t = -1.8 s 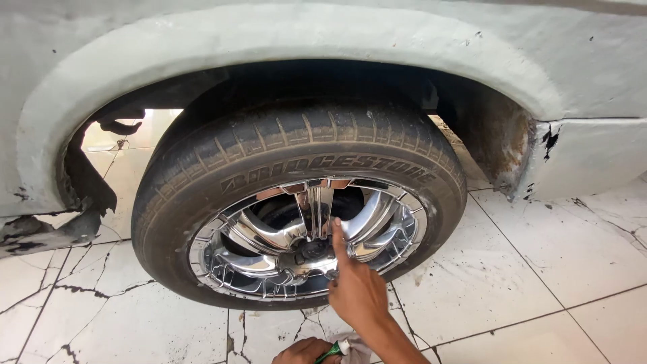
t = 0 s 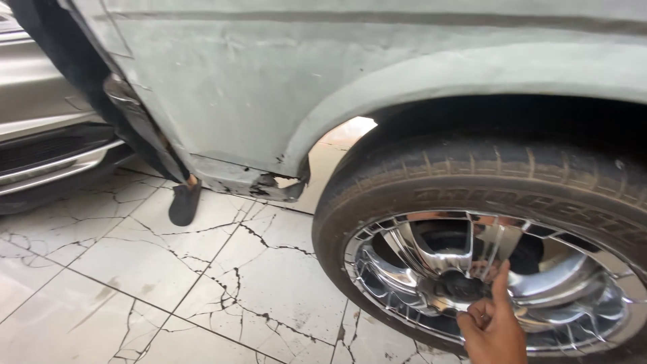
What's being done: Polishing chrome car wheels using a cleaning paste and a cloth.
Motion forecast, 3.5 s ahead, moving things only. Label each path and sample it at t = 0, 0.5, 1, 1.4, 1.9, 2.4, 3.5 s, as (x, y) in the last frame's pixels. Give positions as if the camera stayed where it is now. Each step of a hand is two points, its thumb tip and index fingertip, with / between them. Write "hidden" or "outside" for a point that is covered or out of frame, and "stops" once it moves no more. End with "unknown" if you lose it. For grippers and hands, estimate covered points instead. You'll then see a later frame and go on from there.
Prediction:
right hand: (467, 324)/(509, 272) (462, 312)/(504, 264) (481, 336)/(519, 280) (476, 339)/(517, 293) (476, 334)/(516, 290) (477, 342)/(510, 296) outside

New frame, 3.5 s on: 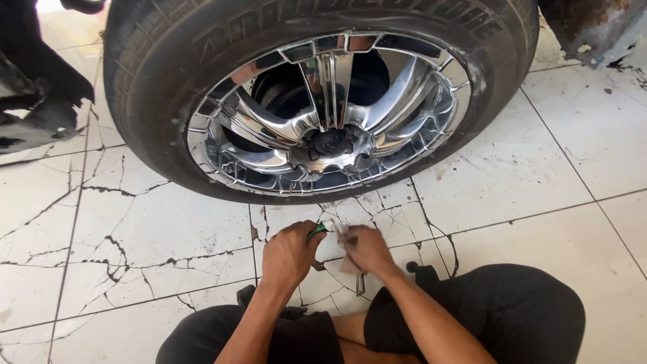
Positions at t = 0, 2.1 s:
green polishing paste tube: (316, 231) (237, 212)
stained beige cloth: (351, 258) (250, 210)
left hand: (323, 234)/(315, 231) (239, 203)/(244, 198)
right hand: (342, 244)/(343, 238) (422, 338)/(439, 297)

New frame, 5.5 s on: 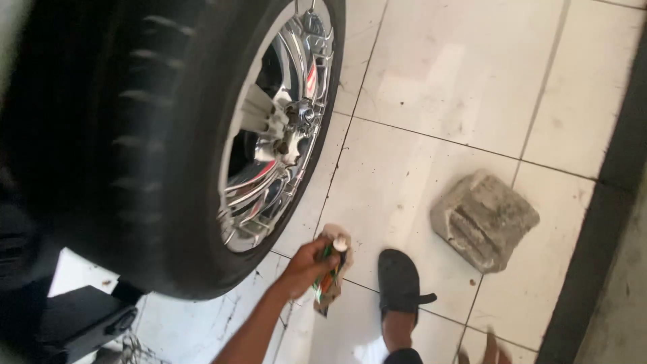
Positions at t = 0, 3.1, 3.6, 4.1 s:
green polishing paste tube: (330, 263) outside outside outside
stained beige cloth: (337, 261) outside outside outside
left hand: (335, 254)/(339, 240) outside outside outside

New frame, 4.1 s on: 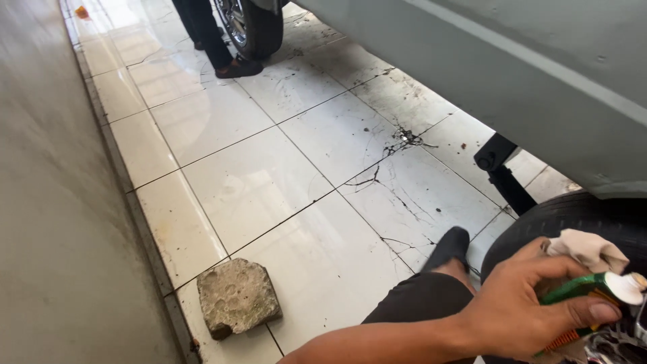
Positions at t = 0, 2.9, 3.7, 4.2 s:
green polishing paste tube: (576, 298) (632, 352) (591, 339) (517, 277)
stained beige cloth: (586, 251) outside (619, 321) (538, 265)
left hand: (596, 313)/(601, 298) outside (596, 313)/(601, 279) (524, 281)/(537, 274)

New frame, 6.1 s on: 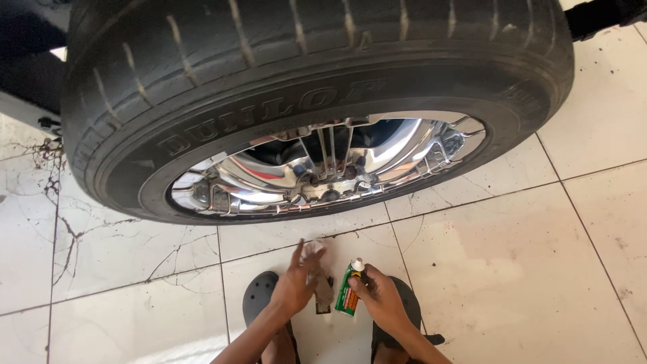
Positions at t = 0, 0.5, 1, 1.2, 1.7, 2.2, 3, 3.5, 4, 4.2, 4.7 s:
green polishing paste tube: (350, 289) (344, 276) (347, 278) (347, 280) (343, 284) (344, 282) (337, 282) (332, 274) (328, 278) stops
stained beige cloth: (318, 271) (312, 254) stops
left hand: (316, 281)/(323, 246) (345, 288)/(344, 282) (350, 296)/(346, 293) (347, 297)/(342, 296) (355, 302)/(353, 296) (353, 295)/(347, 294) (345, 284)/(337, 282) (344, 282)/(335, 285) (344, 284)/(331, 283) stops
right hand: (351, 278)/(351, 280) (358, 275)/(359, 269) (368, 273)/(369, 265) (365, 276)/(367, 267) (360, 282)/(363, 270) (360, 278)/(363, 267) (350, 274)/(352, 259) (351, 279)/(355, 252) (353, 279)/(355, 253) (352, 279)/(352, 254) (347, 288)/(342, 259)

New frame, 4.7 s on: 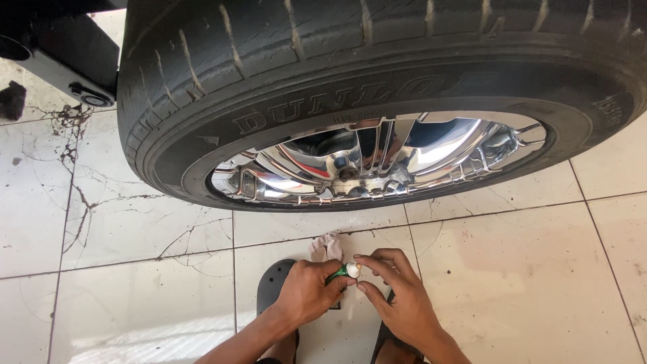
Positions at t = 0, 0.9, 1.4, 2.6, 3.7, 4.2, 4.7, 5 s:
green polishing paste tube: (339, 274) (311, 282) (309, 279) stops
left hand: (354, 281)/(336, 282) (311, 272)/(306, 276) (310, 269)/(310, 269) (311, 269)/(311, 268) (310, 267)/(311, 266) stops
right hand: (359, 287)/(356, 258) (410, 219)/(424, 187) (432, 211)/(429, 178) (420, 209)/(430, 181) (433, 209)/(440, 174) (432, 214)/(437, 177) (418, 213)/(417, 179) (419, 203)/(422, 176)

